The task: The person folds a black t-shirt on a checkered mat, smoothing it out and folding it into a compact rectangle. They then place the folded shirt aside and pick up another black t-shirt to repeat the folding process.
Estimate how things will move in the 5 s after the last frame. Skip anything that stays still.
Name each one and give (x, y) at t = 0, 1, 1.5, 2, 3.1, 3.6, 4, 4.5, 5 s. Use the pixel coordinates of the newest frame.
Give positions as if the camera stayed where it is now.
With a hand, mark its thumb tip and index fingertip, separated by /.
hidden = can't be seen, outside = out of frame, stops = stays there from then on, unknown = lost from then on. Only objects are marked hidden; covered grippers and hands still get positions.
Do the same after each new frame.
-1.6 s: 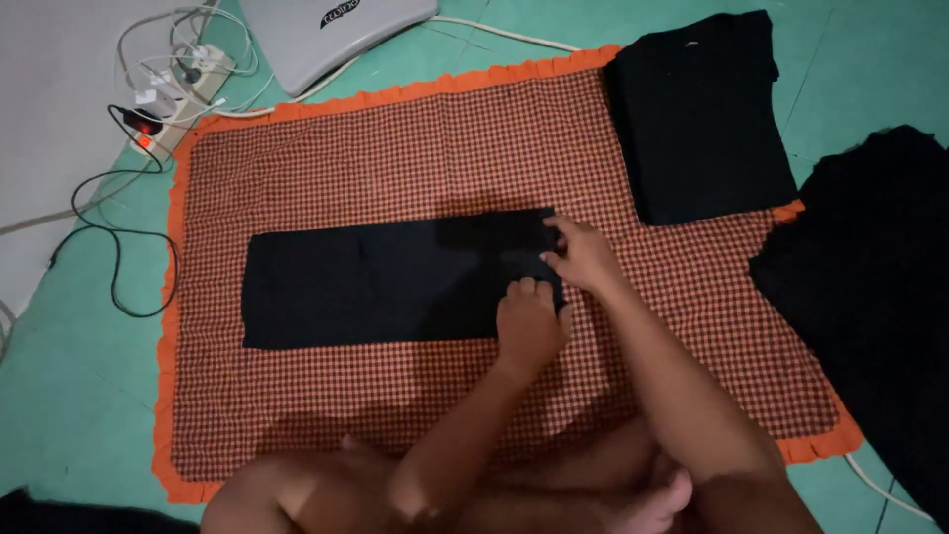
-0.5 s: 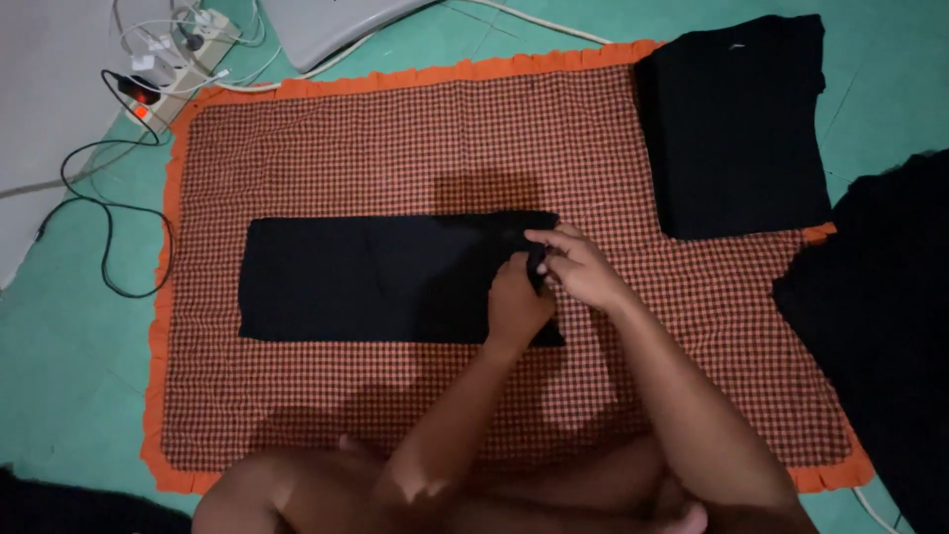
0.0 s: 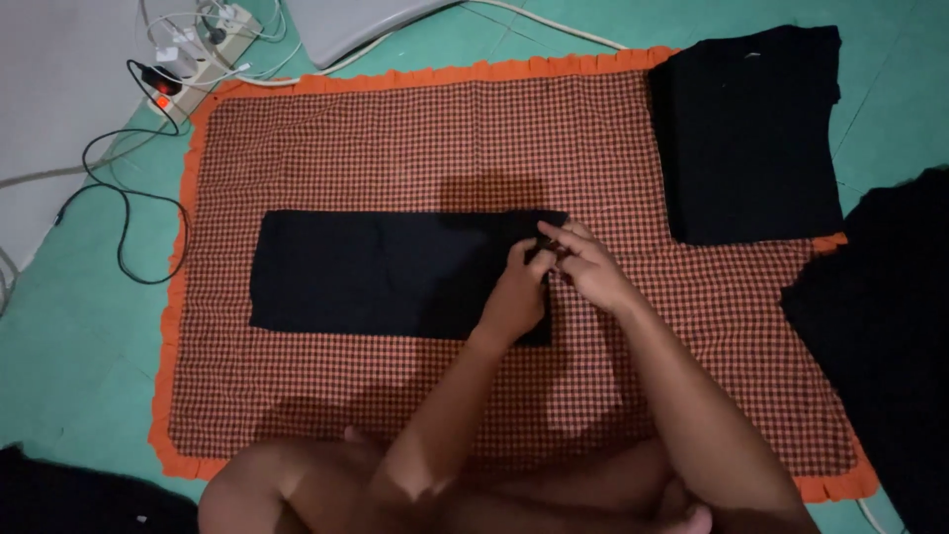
black t-shirt: (406, 276) (358, 285) (333, 278) stops
left hand: (539, 282)/(551, 249) (352, 297)/(357, 225) (292, 296)/(287, 235) (288, 289)/(276, 233) (279, 250)/(268, 228) (323, 265)/(293, 227) (331, 268)/(290, 229) (335, 265)/(301, 231) (344, 263)/(328, 226)
right hand: (564, 260)/(543, 227) (558, 306)/(531, 269) (580, 301)/(562, 271) (575, 302)/(553, 276) (352, 332)/(348, 247) (388, 265)/(375, 234) (379, 277)/(366, 236) (357, 311)/(355, 250) (356, 305)/(349, 249)

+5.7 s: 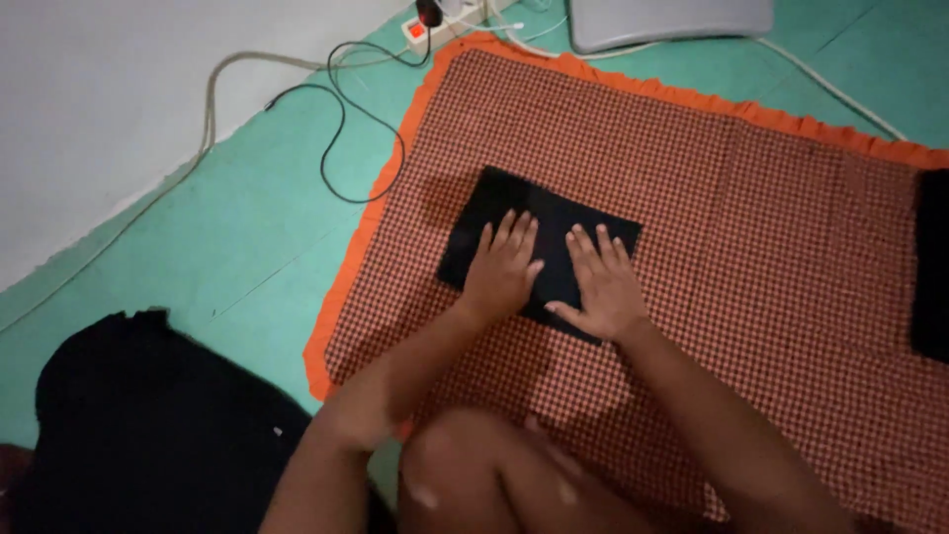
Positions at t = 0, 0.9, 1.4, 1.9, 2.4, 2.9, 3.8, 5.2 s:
left hand: (540, 263)/(535, 221) (478, 269)/(468, 237) (476, 265)/(472, 231) (482, 281)/(489, 249) (484, 277)/(489, 250) (555, 254)/(551, 209) (570, 260)/(553, 203) (570, 301)/(566, 234)
right hand: (547, 310)/(569, 237) (489, 206)/(470, 183) (494, 202)/(481, 171) (521, 191)/(520, 151) (578, 250)/(565, 209) (583, 281)/(582, 239) (588, 395)/(573, 365) (592, 332)/(585, 320)

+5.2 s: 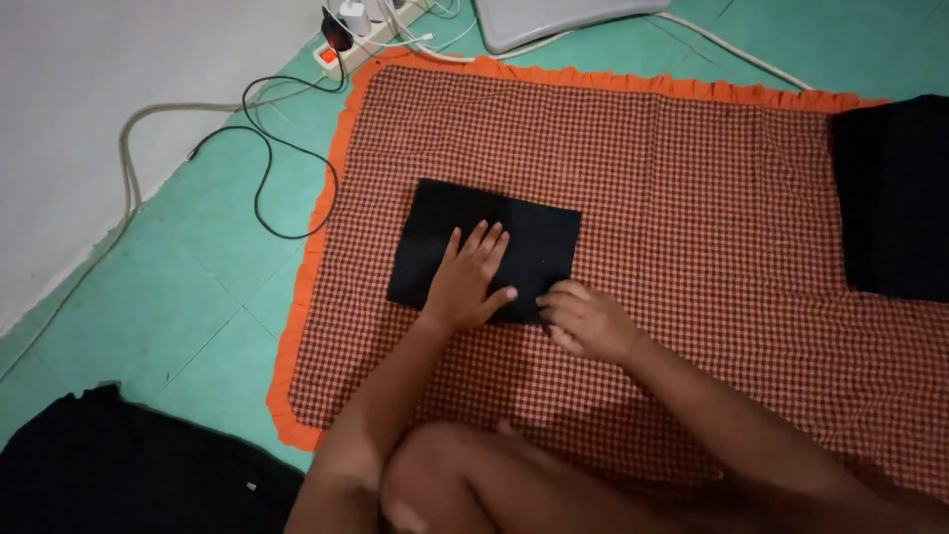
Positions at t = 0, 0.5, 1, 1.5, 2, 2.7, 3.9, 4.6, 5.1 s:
black t-shirt: (486, 254) (487, 248) (488, 247) (582, 214) (651, 303) (659, 309) stops
left hand: (520, 300)/(506, 235) (460, 305)/(473, 255) (408, 289)/(423, 247) (486, 208)/(498, 187) (610, 239)/(596, 232) (661, 332)/(652, 271) (660, 294)/(651, 239) (674, 339)/(665, 276) (665, 323)/(646, 260)
right hand: (548, 326)/(540, 316) (543, 302)/(539, 293) (552, 293)/(543, 284) (703, 210)/(703, 196) (756, 260)/(753, 256) (665, 335)/(683, 278) (666, 337)/(699, 284) (678, 341)/(702, 287) (667, 325)/(683, 272)

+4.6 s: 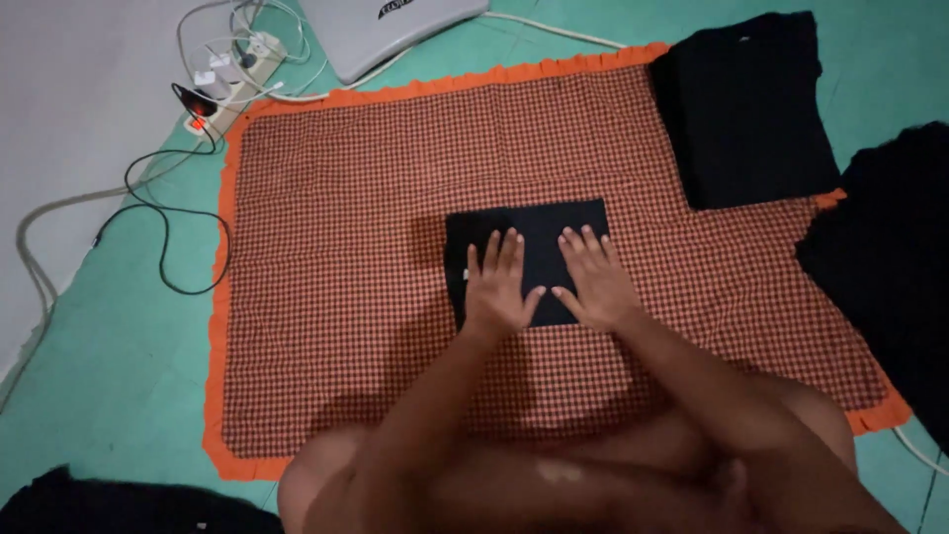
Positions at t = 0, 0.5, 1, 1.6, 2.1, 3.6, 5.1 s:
left hand: (545, 290)/(520, 237) (531, 278)/(497, 227) (528, 274)/(497, 226) (471, 238)/(453, 203) (463, 249)/(462, 225) (499, 319)/(481, 308) (436, 276)/(443, 285)
right hand: (554, 291)/(562, 239) (540, 280)/(540, 230) (526, 283)/(525, 235) (525, 288)/(526, 238) (530, 291)/(531, 240) (557, 293)/(563, 234) (557, 295)/(565, 236)

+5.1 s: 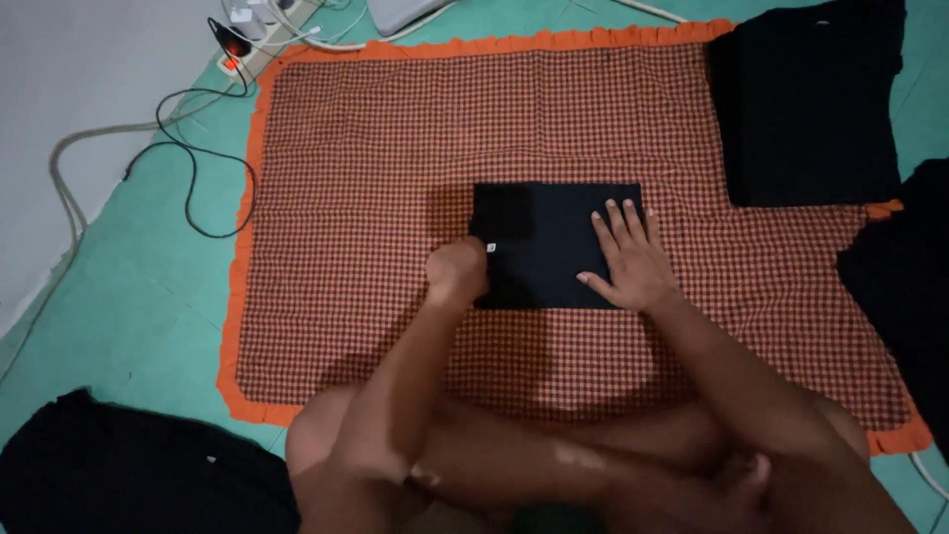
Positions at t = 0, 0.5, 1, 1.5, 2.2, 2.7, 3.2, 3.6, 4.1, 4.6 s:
black t-shirt: (558, 246) (555, 249) (553, 246) (552, 249) (657, 258) (876, 218) (800, 105) (821, 102) stops
left hand: (458, 244)/(464, 254) (502, 295)/(467, 291) (487, 291)/(467, 278) (512, 274)/(467, 240) (594, 280)/(579, 247) (849, 140)/(856, 131) (755, 7)/(717, 24) (785, 91)/(727, 107) (780, 129)/(747, 136) (895, 67)/(902, 20)
right hand: (579, 277)/(595, 217) (519, 217)/(521, 194) (494, 219)/(486, 181) (502, 219)/(500, 192) (738, 217)/(753, 185) outside (891, 11)/outside (873, 114)/(894, 77) (867, 155)/(874, 128) (829, 140)/(904, 95)

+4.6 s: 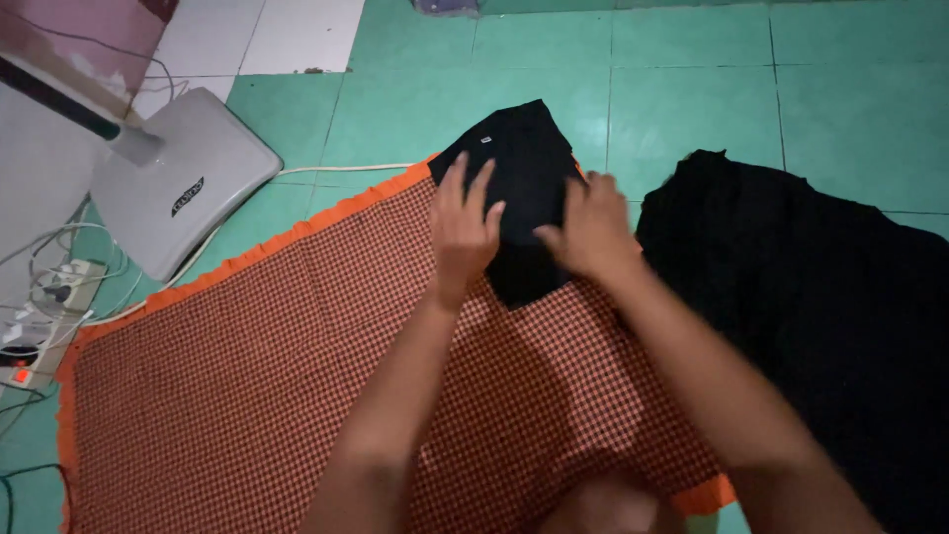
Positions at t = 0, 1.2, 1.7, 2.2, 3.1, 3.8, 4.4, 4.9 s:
black t-shirt: (830, 314) (830, 314) (830, 314) (830, 314) (831, 339) (479, 338) (310, 397) (383, 395)
left hand: (499, 205)/(491, 163) (532, 169)/(536, 136) (557, 233)/(556, 178) (738, 407)/(740, 361) (756, 395)/(752, 344) (413, 361)/(445, 311) (168, 526)/(138, 494) (320, 511)/(264, 461)
right hand: (537, 237)/(570, 181) (481, 238)/(537, 177) (622, 322)/(645, 265) (803, 398)/(811, 393) (924, 382)/(943, 396) (563, 432)/(595, 400) (368, 460)/(370, 435) (362, 431)/(332, 466)

